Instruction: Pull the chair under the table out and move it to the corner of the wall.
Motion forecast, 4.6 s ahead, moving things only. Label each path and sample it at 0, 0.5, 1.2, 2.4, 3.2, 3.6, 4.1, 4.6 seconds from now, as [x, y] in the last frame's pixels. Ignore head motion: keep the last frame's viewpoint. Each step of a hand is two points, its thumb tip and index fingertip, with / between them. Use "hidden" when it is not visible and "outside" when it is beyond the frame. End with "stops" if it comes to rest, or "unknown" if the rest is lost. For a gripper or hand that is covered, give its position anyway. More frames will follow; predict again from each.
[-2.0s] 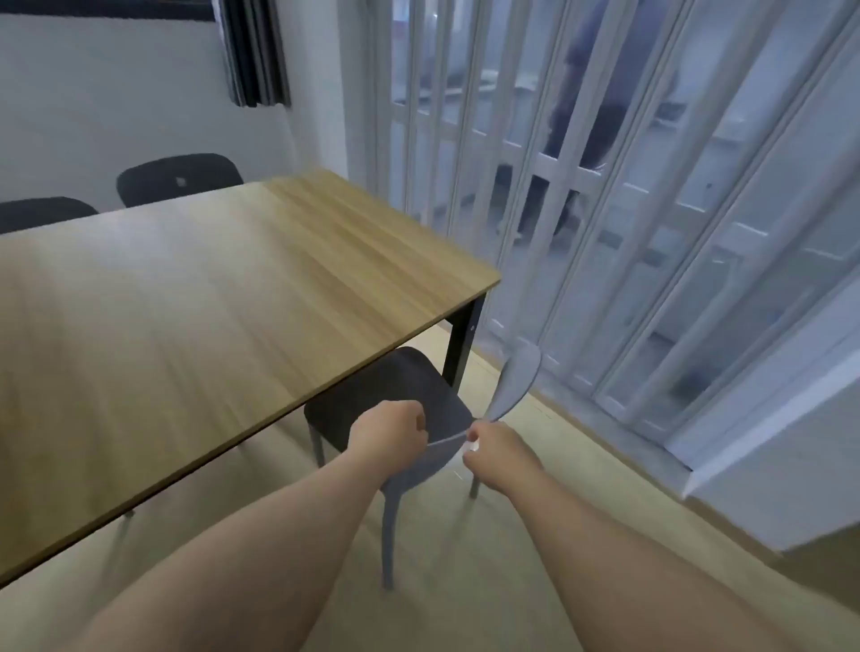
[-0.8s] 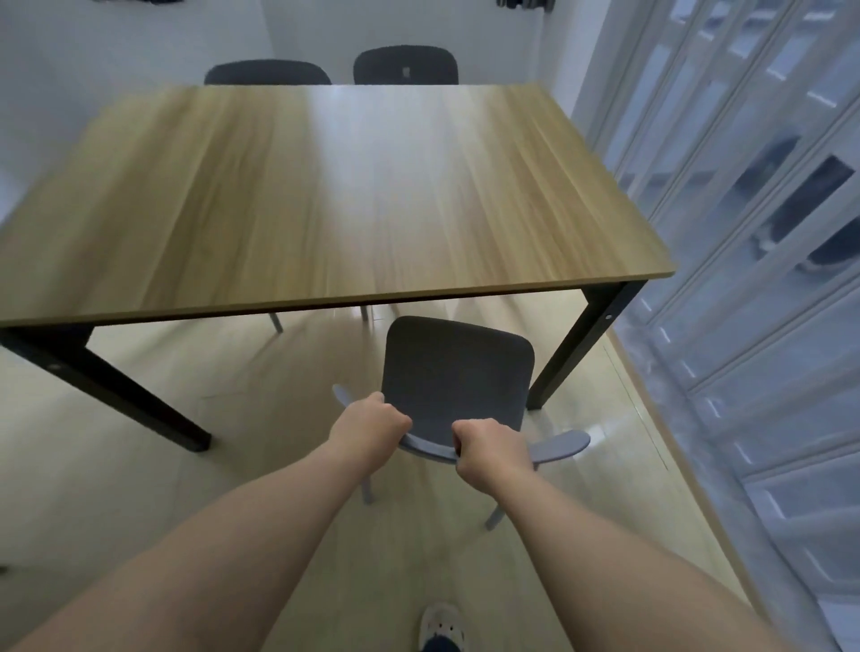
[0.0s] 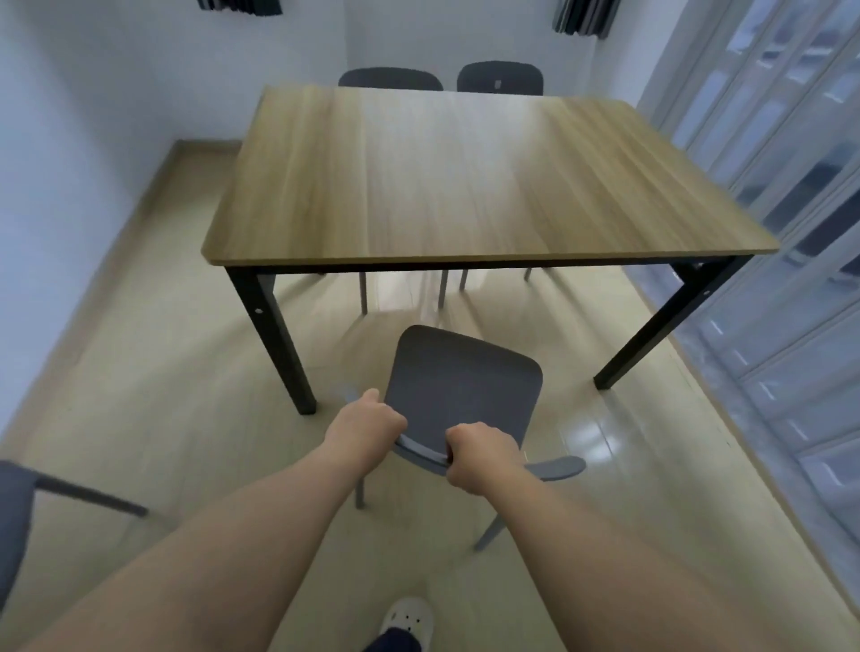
gray plastic chair: [457, 406] [351, 502] [109, 445] [100, 417] outside outside outside outside
left hand: [381, 420]/[389, 423] [270, 517]/[282, 512] outside/[59, 388] [7, 346]/[19, 341] outside outside outside outside
right hand: [456, 460]/[453, 455] [352, 563]/[352, 555] [52, 451]/[65, 453] [122, 376]/[148, 381] [36, 308]/[57, 320] [16, 289]/[42, 294] outside outside

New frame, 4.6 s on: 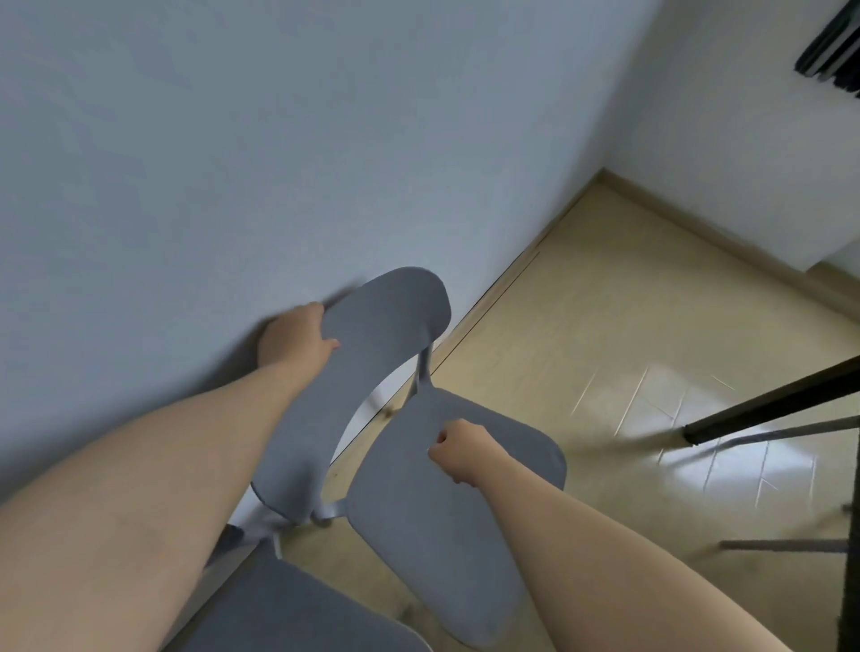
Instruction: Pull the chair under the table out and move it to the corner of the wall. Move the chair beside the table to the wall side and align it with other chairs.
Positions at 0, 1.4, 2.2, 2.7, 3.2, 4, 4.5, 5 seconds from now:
gray plastic chair: [400, 464] [616, 465] stops
left hand: [336, 339]/[316, 327] [798, 411]/[782, 416] outside outside outside outside outside outside
right hand: [446, 449]/[448, 459] [845, 449]/[823, 452] outside outside outside outside outside outside

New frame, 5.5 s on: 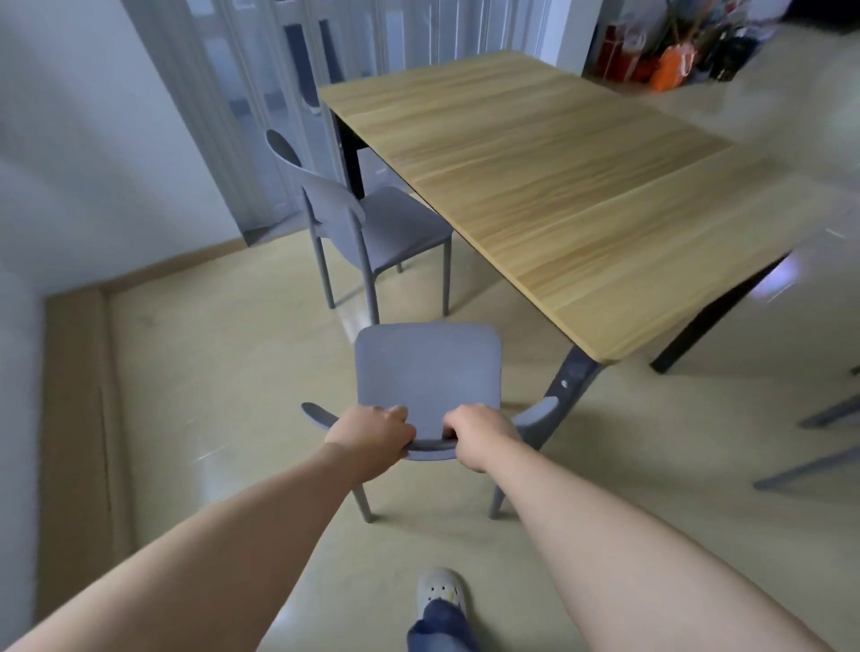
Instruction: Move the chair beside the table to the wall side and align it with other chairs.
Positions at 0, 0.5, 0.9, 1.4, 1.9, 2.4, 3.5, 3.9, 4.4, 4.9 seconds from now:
gray plastic chair: [429, 397] [477, 526] [474, 514] [590, 572] outside outside outside outside outside outside
left hand: [407, 434]/[397, 430] [540, 599]/[512, 584] [461, 612]/[475, 606] outside outside outside outside outside outside outside
right hand: [472, 434]/[444, 434] [620, 575]/[604, 536] [560, 578]/[553, 549] [766, 630]/[758, 621] outside outside outside outside outside outside

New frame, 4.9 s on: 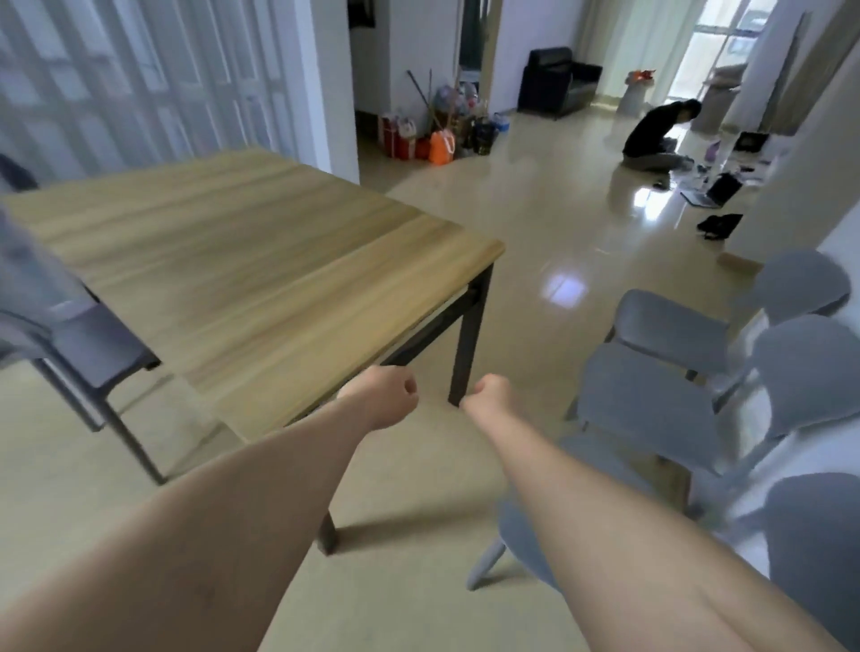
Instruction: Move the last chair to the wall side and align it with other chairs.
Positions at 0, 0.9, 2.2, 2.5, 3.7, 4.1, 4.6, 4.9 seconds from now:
gray plastic chair with white sticker: [67, 336] [67, 336] [58, 317] [51, 327] [4, 552] outside outside outside
left hand: [415, 388]/[414, 389] outside outside outside outside outside outside outside
right hand: [466, 400]/[469, 392] outside outside outside outside outside outside outside

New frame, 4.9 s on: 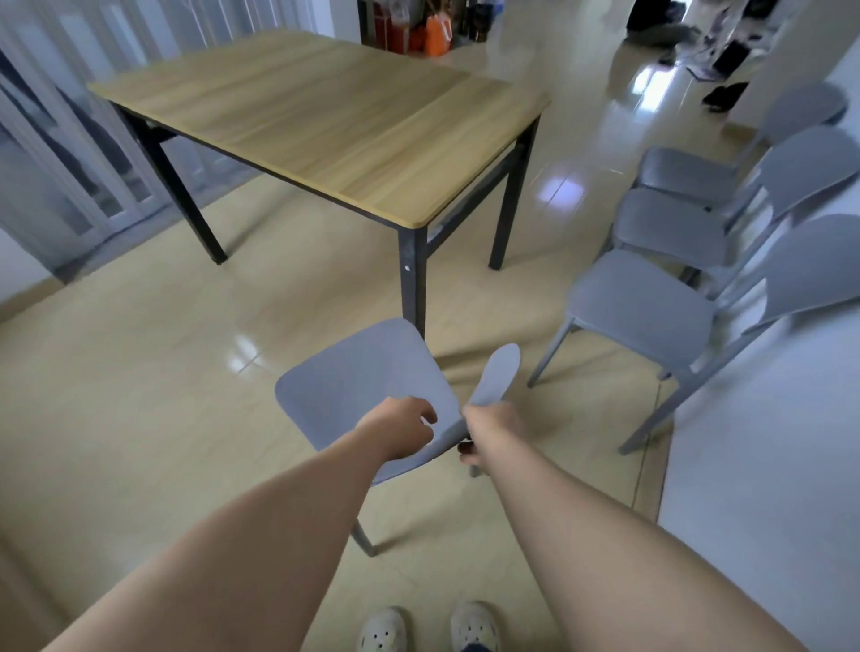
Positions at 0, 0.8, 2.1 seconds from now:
gray plastic chair with white sticker: [383, 394] [535, 408] [744, 457]
left hand: [416, 422]/[436, 414] [562, 363]/[576, 366] [790, 392]/[802, 404]
right hand: [465, 415]/[478, 410] [625, 373]/[625, 372] outside

